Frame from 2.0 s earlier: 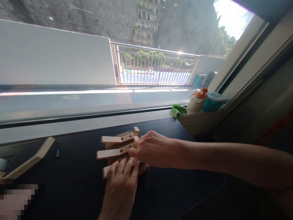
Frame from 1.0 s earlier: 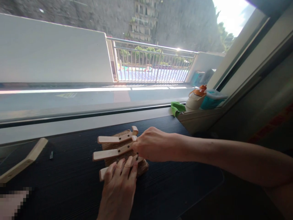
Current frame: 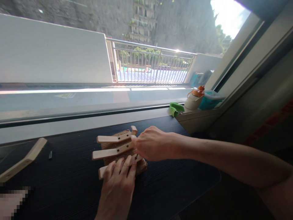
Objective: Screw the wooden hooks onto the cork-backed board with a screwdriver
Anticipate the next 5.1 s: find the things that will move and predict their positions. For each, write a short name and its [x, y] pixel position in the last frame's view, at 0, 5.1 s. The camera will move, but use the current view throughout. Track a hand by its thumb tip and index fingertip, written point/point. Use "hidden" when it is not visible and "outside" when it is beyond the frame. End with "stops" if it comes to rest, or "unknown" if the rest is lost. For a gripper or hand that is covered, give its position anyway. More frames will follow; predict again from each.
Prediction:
left hand: [128, 173]/[136, 160] outside

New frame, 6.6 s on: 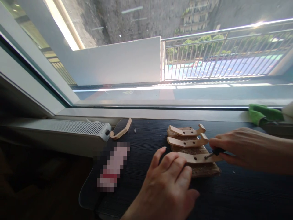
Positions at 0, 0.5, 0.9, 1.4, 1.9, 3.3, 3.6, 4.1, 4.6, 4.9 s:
left hand: [195, 189]/[193, 170] [201, 159]/[202, 159] [201, 159]/[203, 159] [199, 157]/[202, 158] [198, 158]/[204, 157] [198, 158]/[202, 158] stops
right hand: [215, 154]/[211, 151] [217, 150]/[218, 150] [223, 150]/[225, 158] [219, 152]/[217, 152] [219, 148]/[220, 153] [222, 149]/[227, 156] [222, 150]/[218, 149] [220, 148]/[225, 154] [225, 149]/[220, 154] [221, 150]/[219, 152]

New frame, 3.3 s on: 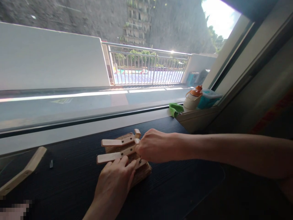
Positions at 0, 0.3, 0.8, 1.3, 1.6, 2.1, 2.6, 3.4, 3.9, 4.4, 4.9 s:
right hand: [143, 153]/[147, 158] [142, 155]/[141, 154] [141, 153]/[145, 157] [142, 155]/[141, 159] [141, 155]/[141, 157] [142, 156]/[143, 162] [142, 156]/[141, 156] [134, 153]/[139, 153] [143, 153]/[142, 158] [145, 153]/[144, 154] [140, 150]/[143, 149]

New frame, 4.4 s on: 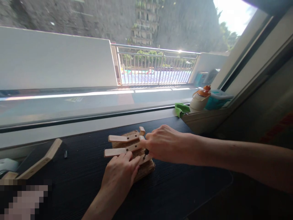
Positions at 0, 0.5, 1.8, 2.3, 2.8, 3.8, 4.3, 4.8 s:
cork-backed board with wooden hooks: [130, 153] [129, 153] [127, 163] [129, 178] [134, 181] [140, 183] stops
black-handled screwdriver: [147, 151] [144, 151] [144, 149] [140, 149] [136, 151] [129, 156] stops
left hand: [137, 163]/[140, 161] [136, 163]/[141, 161] [131, 189]/[131, 174] [123, 153]/[122, 148] [131, 154]/[136, 146] [130, 164]/[129, 159] stops
right hand: [149, 149]/[148, 150] [144, 146]/[147, 145] [145, 143]/[146, 148] [139, 143]/[140, 147] [133, 151]/[137, 157] [126, 152]/[132, 151] [127, 155]/[127, 159] [125, 153]/[125, 153]

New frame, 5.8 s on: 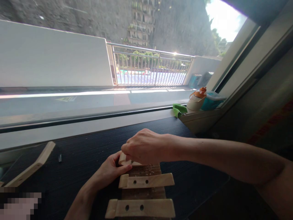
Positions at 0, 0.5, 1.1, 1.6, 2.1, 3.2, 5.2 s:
cork-backed board with wooden hooks: [143, 185] [143, 186] [144, 186] [143, 185] [143, 186] [143, 186] [144, 197]
black-handled screwdriver: [132, 158] [133, 158] [133, 157] [132, 156] [133, 158] [133, 155] [162, 159]
right hand: [130, 156]/[133, 157] [132, 154]/[131, 157] [128, 154]/[131, 151] [129, 153]/[134, 151] [133, 152]/[137, 158] [130, 150]/[134, 149] [171, 157]/[164, 156]

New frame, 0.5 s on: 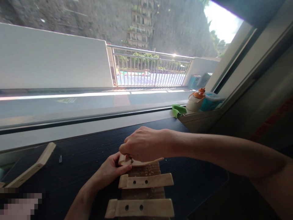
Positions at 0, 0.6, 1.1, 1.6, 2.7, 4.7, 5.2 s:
cork-backed board with wooden hooks: [142, 185] [144, 185] [142, 184] [142, 185] [142, 185] [143, 196] [144, 209]
black-handled screwdriver: [132, 157] [132, 156] [132, 155] [132, 157] [132, 154] [161, 158] [175, 206]
right hand: [131, 154]/[130, 157] [128, 154]/[131, 150] [128, 152]/[133, 151] [132, 151]/[136, 157] [129, 150]/[134, 148] [170, 157]/[163, 155] [192, 215]/[175, 199]

